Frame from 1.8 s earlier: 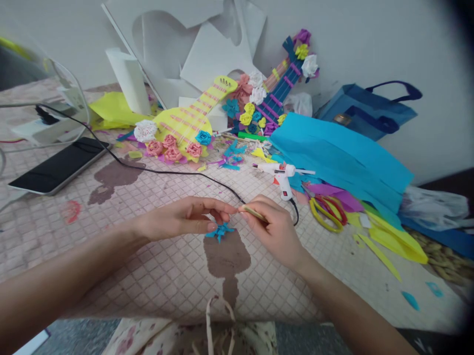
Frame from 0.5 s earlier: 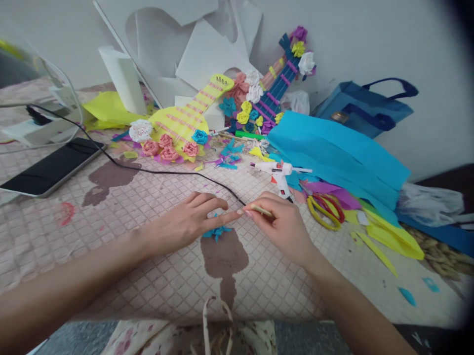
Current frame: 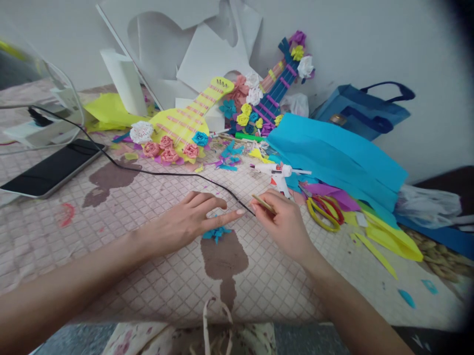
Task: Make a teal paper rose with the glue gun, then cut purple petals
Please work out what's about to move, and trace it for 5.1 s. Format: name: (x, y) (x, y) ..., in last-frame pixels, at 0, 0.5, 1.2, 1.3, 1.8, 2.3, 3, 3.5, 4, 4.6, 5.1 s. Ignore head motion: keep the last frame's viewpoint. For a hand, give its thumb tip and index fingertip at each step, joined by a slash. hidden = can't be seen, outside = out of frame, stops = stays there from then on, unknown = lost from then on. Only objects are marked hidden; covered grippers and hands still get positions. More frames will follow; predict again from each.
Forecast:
small teal paper flower: (217, 233) (217, 233) (217, 233) (214, 229) (212, 230) (218, 232) (218, 226) (218, 216) (216, 216) (215, 222) (219, 217)
thin wooden stick: (264, 204) (256, 204) (242, 221) (241, 229) (239, 231) (245, 223) (243, 228) (247, 227) (247, 224) (250, 228) (254, 232)
left hand: (210, 219)/(239, 216) (201, 194)/(187, 210) (206, 223)/(205, 229) (204, 222)/(206, 228) (202, 224)/(207, 229) (198, 234)/(208, 232) (206, 227)/(207, 231) (208, 223)/(207, 227) (206, 220)/(207, 225) (205, 228)/(218, 223) (214, 229)/(209, 231)
right hand: (257, 206)/(257, 214) (252, 205)/(261, 218) (239, 222)/(240, 227) (234, 230)/(234, 234) (232, 237)/(233, 236) (238, 225)/(238, 227) (233, 231)/(234, 230) (234, 229)/(225, 229) (235, 225)/(223, 224) (230, 231)/(224, 232) (227, 233)/(222, 233)

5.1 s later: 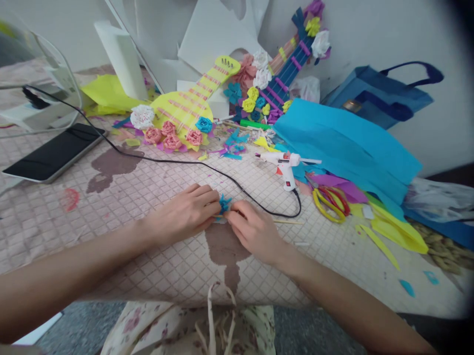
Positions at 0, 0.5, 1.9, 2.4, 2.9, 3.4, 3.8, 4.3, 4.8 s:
thin wooden stick: (259, 221) (258, 220) (246, 214) (255, 203) (255, 216) stops
left hand: (218, 217)/(214, 219) (219, 217)/(220, 215) (227, 229)/(237, 210) (222, 217)/(231, 195) (218, 216)/(223, 209) (220, 215)/(223, 209) (219, 214)/(222, 208) (217, 213)/(220, 215) (218, 213)/(214, 216)
right hand: (231, 221)/(227, 222) (232, 218)/(226, 219) (243, 214)/(242, 223) (253, 203)/(251, 205) (233, 217)/(234, 216) stops

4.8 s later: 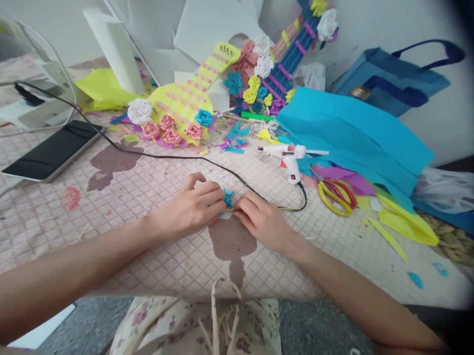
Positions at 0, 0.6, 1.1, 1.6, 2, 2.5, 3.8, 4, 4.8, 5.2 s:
thin wooden stick: (259, 209) (257, 207) (267, 206) (263, 209) (262, 210) (266, 214) (266, 218) (265, 218) (256, 216) (252, 216)
left hand: (221, 208)/(217, 212) (220, 206)/(217, 210) (224, 208)/(221, 211) (223, 208)/(221, 208) (225, 206)/(225, 209) (225, 207)/(232, 210) (228, 209)/(226, 210) stops

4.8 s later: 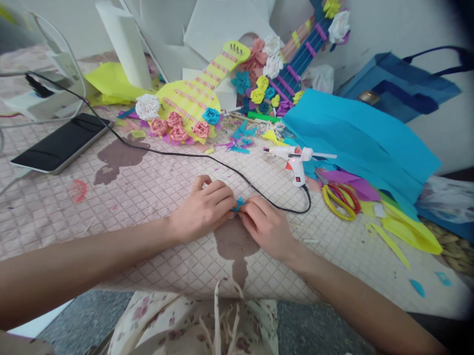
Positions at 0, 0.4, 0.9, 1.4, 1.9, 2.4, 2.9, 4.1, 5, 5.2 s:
thin wooden stick: (261, 217) (257, 216) (259, 215) (261, 217) (311, 188) (327, 188) (309, 196) stops
white hot glue gun: (296, 158) (296, 158) (296, 158) (296, 158) (296, 158) (296, 158) (297, 156) (287, 196) stops
right hand: (243, 213)/(242, 216) (245, 217)/(245, 209) (257, 217)/(254, 221) (261, 218)/(259, 222) (307, 191)/(301, 193) (317, 188)/(316, 188) (286, 170)/(290, 171) (281, 216)/(282, 216) stops

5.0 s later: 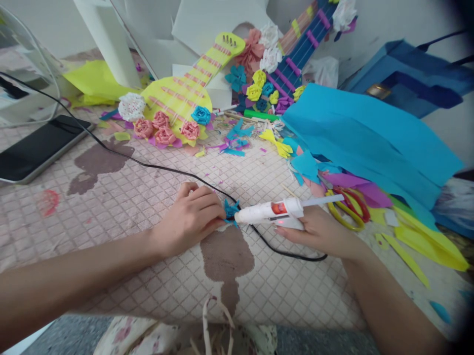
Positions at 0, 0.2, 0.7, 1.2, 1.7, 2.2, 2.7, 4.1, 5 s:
white hot glue gun: (279, 210) (279, 209) (282, 208) (280, 210) (280, 210) (284, 209) (283, 211) (308, 193) (308, 167)
left hand: (226, 219)/(225, 220) (226, 218)/(225, 220) (226, 218)/(224, 220) (225, 218)/(223, 220) (227, 219)/(224, 220) (227, 218)/(226, 218) (225, 215)/(228, 217) (226, 214)/(235, 198) (225, 213)/(234, 196)
right hand: (275, 228)/(277, 228) (276, 226)/(280, 230) (278, 226)/(281, 228) (277, 228)/(281, 231) (277, 227)/(283, 232) (281, 226)/(278, 223) (280, 228)/(284, 229) (296, 215)/(295, 213) (298, 180)/(299, 172)

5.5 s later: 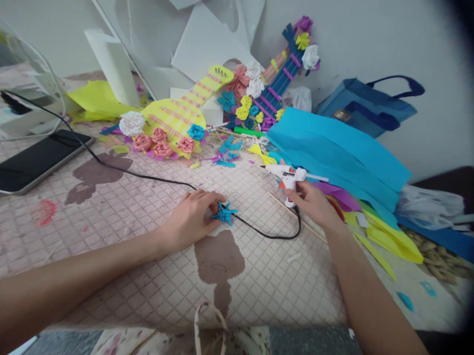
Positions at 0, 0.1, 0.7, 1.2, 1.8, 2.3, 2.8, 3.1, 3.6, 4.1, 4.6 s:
white hot glue gun: (289, 177) (288, 176) (289, 176) (288, 176) (288, 177) (288, 177) (288, 176) (288, 176) (287, 177) (297, 182) (284, 201)
right hand: (285, 190)/(283, 185) (283, 190)/(282, 185) (282, 191)/(281, 186) (282, 191)/(283, 189) (283, 191)/(283, 189) (283, 191)/(283, 189) (284, 191)/(283, 188) (283, 191)/(283, 189) (279, 190)/(280, 184) (288, 196)/(292, 212) (276, 218)/(275, 216)

